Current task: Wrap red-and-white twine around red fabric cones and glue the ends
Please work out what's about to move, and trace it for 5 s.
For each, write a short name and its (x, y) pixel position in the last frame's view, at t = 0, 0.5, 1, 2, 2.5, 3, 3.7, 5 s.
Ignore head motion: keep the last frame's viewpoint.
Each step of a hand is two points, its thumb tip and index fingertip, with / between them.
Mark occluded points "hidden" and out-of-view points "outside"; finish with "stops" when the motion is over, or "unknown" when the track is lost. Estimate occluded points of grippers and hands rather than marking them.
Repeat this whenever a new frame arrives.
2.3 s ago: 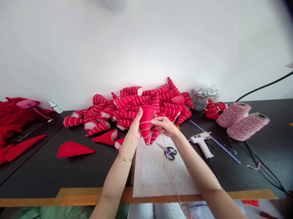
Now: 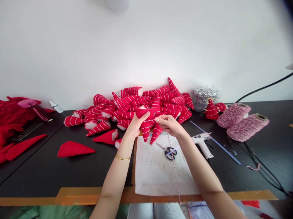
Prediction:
red fabric cone: (146, 123) (147, 124) (147, 123) (148, 125) (150, 124) (146, 124) (150, 116) (150, 115)
left hand: (150, 112)/(147, 107) (141, 107)/(151, 111) (143, 107)/(144, 106) (144, 109)/(149, 109) (146, 109)/(142, 106) (146, 111)/(146, 105) (158, 123)/(143, 104) (159, 120)/(144, 104)
right hand: (154, 120)/(160, 125) (153, 119)/(154, 121) (152, 118)/(153, 122) (154, 118)/(154, 120) (153, 116)/(155, 119) (157, 116)/(161, 120) (154, 115)/(156, 118) (156, 114)/(158, 116)

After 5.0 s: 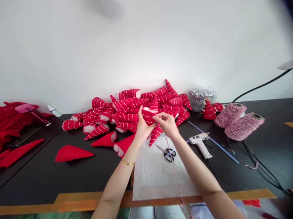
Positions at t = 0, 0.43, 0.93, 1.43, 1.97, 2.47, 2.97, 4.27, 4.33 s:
red fabric cone: (149, 117) (150, 126) (158, 120) (239, 138) hidden outside (173, 123) (146, 124) (146, 124)
red-and-white twine strand: (174, 165) (179, 165) (182, 166) (250, 210) hidden hidden (205, 193) (174, 156) (175, 154)
left hand: (157, 122)/(142, 106) (156, 123)/(154, 115) (145, 115)/(140, 112) outside outside unknown
right hand: (154, 116)/(156, 118) (159, 117)/(158, 114) (168, 109)/(169, 112) outside/(258, 113) unknown

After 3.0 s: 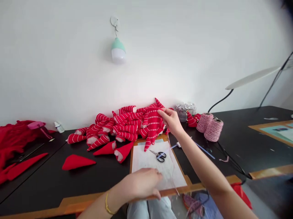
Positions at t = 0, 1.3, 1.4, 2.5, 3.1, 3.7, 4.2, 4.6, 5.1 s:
red fabric cone: (153, 122) (140, 129) (141, 129) (142, 133) (145, 121) (145, 124) (144, 121) (144, 121) (141, 133)
red-and-white twine strand: (172, 158) (159, 148) (160, 147) (159, 151) (160, 153) (161, 153) (161, 152) (160, 152) (162, 165)
left hand: (168, 194)/(164, 187) (141, 123)/(145, 123) (140, 122)/(143, 121) (140, 121)/(139, 126) (143, 120)/(144, 123) (145, 121)/(143, 124) (144, 121)/(143, 123) (146, 123)/(143, 124) (141, 135)/(137, 135)
right hand: (158, 110)/(159, 113) (148, 118)/(147, 119) (148, 118)/(148, 119) (144, 123)/(144, 122) (143, 124)/(143, 126) (144, 124)/(145, 126) (145, 122)/(144, 123) (145, 122)/(145, 123) (153, 133)/(151, 133)

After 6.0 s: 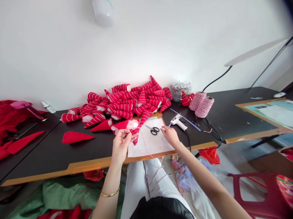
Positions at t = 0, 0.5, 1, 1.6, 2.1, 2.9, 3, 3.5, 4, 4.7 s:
red fabric cone: (134, 130) (136, 130) (137, 128) (136, 129) (137, 129) (139, 130) (139, 131) (134, 136) (136, 136) (138, 137)
red-and-white twine strand: (146, 149) (146, 153) (145, 154) (145, 155) (146, 156) stops
black-handled scissors: (153, 130) (151, 130) (148, 148) (147, 147) (146, 146) (144, 145) (144, 145) (148, 137) (146, 131) (146, 131)
white hot glue gun: (178, 122) (178, 122) (178, 122) (178, 122) (178, 122) (178, 122) (178, 122) (178, 122) (179, 122) (171, 130)
left hand: (133, 132)/(129, 133) (136, 135)/(133, 135) (138, 134)/(135, 135) (138, 135)/(136, 136) (139, 135)/(136, 136) (141, 136)/(137, 137) (141, 136)/(137, 137) (133, 135)/(129, 135) stops
right hand: (160, 130)/(160, 128) (152, 131)/(154, 132) (145, 150)/(150, 156) (144, 147)/(150, 155) (144, 147)/(151, 154) (143, 146)/(148, 152) (143, 146)/(149, 151) (146, 136)/(149, 143) (168, 123)/(169, 118) (165, 133)/(164, 139)

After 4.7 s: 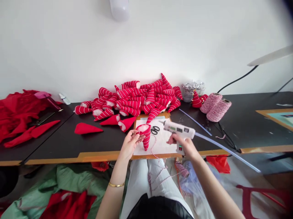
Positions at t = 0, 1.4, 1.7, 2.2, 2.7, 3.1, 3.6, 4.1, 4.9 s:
red fabric cone: (145, 134) (145, 135) (145, 134) (146, 135) (146, 136) (146, 135) (147, 135) (149, 144) (150, 144)
white hot glue gun: (179, 131) (160, 140) (160, 140) (162, 140) (161, 141) (162, 138) (171, 130) (162, 142) (163, 143)
left hand: (140, 134)/(137, 133) (143, 136)/(139, 135) (143, 135)/(139, 135) (143, 136)/(140, 135) (144, 135)/(140, 135) (144, 136)/(140, 135) (145, 135)/(143, 133) (145, 130)/(144, 133) (146, 130)/(145, 133)
right hand: (173, 133)/(172, 140) (155, 147)/(160, 154) (155, 147)/(160, 154) (157, 146)/(161, 151) (156, 146)/(160, 151) (158, 145)/(159, 143) (163, 133)/(163, 140) (155, 144)/(157, 149) (155, 144)/(156, 149)

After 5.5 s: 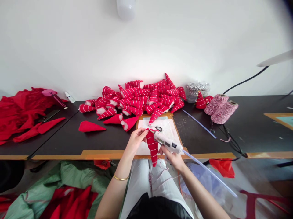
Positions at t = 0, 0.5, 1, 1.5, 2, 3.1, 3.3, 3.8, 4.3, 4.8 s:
red fabric cone: (152, 145) (156, 153) (159, 158) (154, 129) (157, 132) (159, 151) (157, 153) (154, 152) (145, 143) (147, 144)
white hot glue gun: (169, 144) (170, 132) (170, 131) (178, 134) (181, 132) (168, 133) (167, 131) (167, 131) (186, 137) (181, 143)
left hand: (150, 130)/(149, 133) (159, 138)/(155, 141) (153, 136)/(152, 138) (143, 129)/(141, 129) (145, 138)/(145, 134) (155, 143)/(153, 143) (154, 144)/(153, 143) (155, 151)/(152, 132) (140, 142)/(129, 136) (156, 141)/(153, 140)
right hand: (161, 146)/(161, 153) (157, 136)/(161, 136) (164, 132)/(163, 135) (163, 136)/(165, 133) (170, 131)/(171, 128) (154, 139)/(157, 137) (156, 138)/(159, 136) (156, 136)/(158, 133) (177, 136)/(177, 135) (174, 145)/(173, 145)

